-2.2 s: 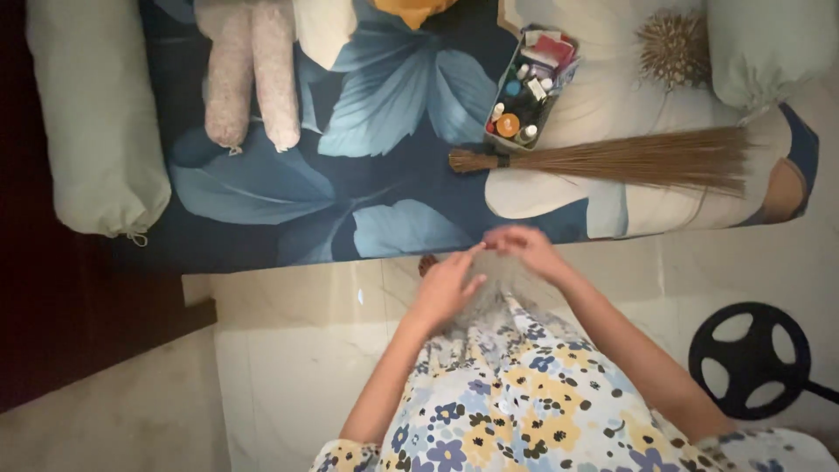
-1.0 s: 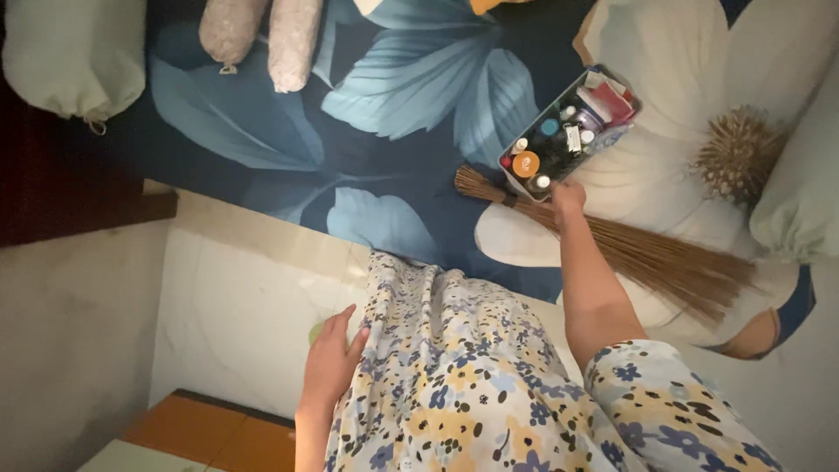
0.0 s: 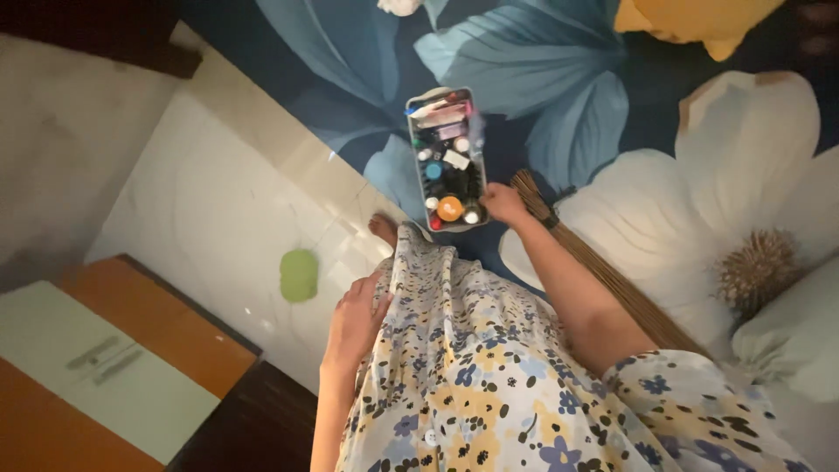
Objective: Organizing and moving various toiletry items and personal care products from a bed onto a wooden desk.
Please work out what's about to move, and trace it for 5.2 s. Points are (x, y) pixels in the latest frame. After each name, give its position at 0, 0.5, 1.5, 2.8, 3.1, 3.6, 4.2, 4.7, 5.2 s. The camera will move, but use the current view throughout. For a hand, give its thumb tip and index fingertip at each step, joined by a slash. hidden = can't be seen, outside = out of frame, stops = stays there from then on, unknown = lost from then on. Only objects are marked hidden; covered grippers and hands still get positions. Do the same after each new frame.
gray plastic toiletry basket: (446, 159) (440, 155) (440, 155) (440, 155) (440, 155) (440, 155) (385, 195) (266, 400) (288, 438)
blue zip packet: (475, 131) (483, 128) (505, 99) (505, 99) (505, 99) (505, 99) (442, 96) (252, 308) (346, 285)
green and white medicine box: (456, 160) (456, 160) (455, 153) (534, 127) (492, 143) (464, 176) outside stops
left hand: (389, 295)/(377, 269) (391, 294)/(378, 268) (402, 277)/(390, 252) (405, 282)/(396, 257) (405, 282)/(395, 258) (420, 259)/(413, 242) (392, 222)/(376, 224) (324, 378)/(302, 392) (335, 412)/(335, 401)
right hand: (480, 196)/(488, 194) (472, 140)/(494, 135) (455, 170)/(447, 143) (531, 156)/(555, 119) (505, 169)/(515, 127) (466, 184)/(474, 159) (444, 118)/(463, 82) (267, 288)/(244, 285) (359, 286)/(344, 264)

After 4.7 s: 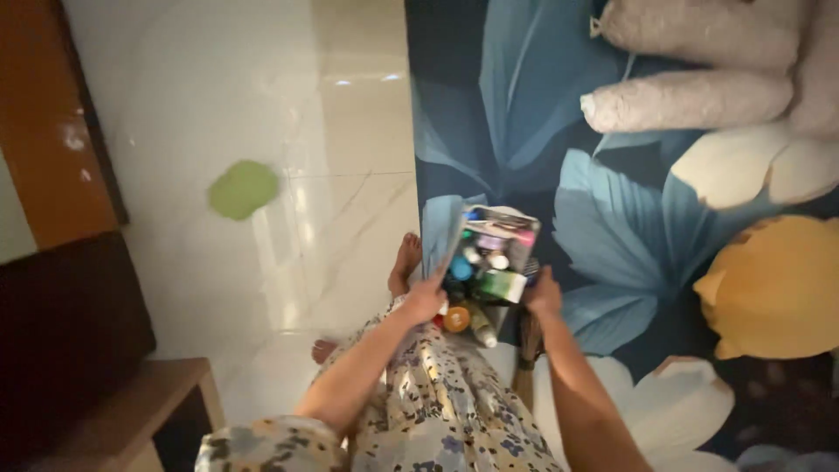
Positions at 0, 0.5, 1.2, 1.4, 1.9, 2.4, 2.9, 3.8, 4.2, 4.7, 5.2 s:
gray plastic toiletry basket: (486, 273) (436, 250) (263, 157) (227, 163) (165, 156) (66, 153) (63, 33) outside outside outside outside
blue zip packet: (531, 271) (498, 363) (431, 214) (394, 171) (262, 33) (232, 133) (237, 138) (246, 145) stops
green and white medicine box: (501, 285) (501, 285) (501, 285) (501, 285) (501, 285) (501, 285) (501, 285) (501, 285) (501, 285) (501, 285) outside
left hand: (445, 293)/(445, 262) (407, 271)/(409, 268) (263, 202)/(271, 202) (236, 206)/(239, 211) (184, 184)/(191, 187) (83, 172)/(88, 167) (32, 58)/(45, 66) outside outside outside outside
right hand: (531, 287)/(546, 272) (486, 367)/(508, 364) (420, 226)/(428, 216) (384, 175)/(392, 164) (252, 21)/(256, 19) (213, 111)/(225, 109) outside outside outside outside outside

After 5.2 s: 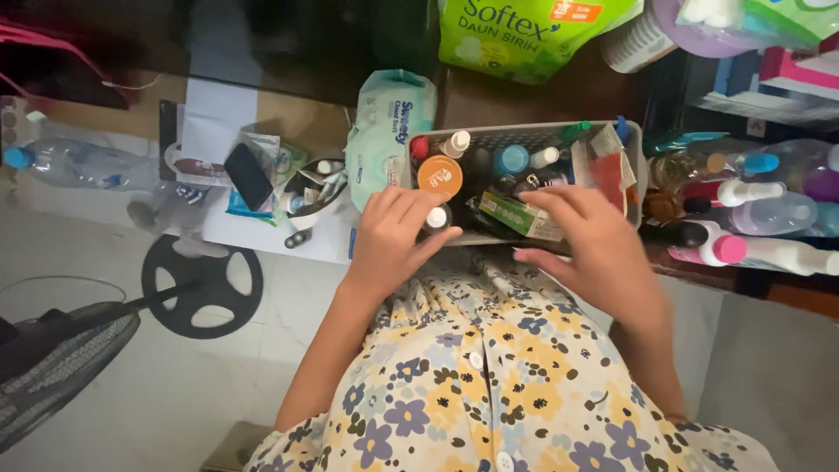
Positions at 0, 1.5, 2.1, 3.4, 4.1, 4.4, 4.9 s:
green and white medicine box: (519, 215) (321, 275) (321, 236) hidden hidden (340, 228) (340, 228)
small white-capped bottle: hidden (330, 234) (317, 230) stops
cream cosmetic pouch: (316, 191) (316, 191) (316, 191) (330, 188) (320, 179) (267, 176) (234, 380)
left hand: (453, 232)/(442, 199) (308, 241)/(311, 223) (295, 238)/(293, 218) (289, 182)/(292, 174) (275, 174)/(278, 171) (198, 180)/(200, 172) (170, 444)/(160, 444)
right hand: (521, 248)/(535, 190) (309, 286)/(298, 266) (317, 253)/(302, 235) (332, 222)/(332, 216) (322, 207)/(322, 206) (284, 221)/(270, 214) (272, 386)/(265, 394)

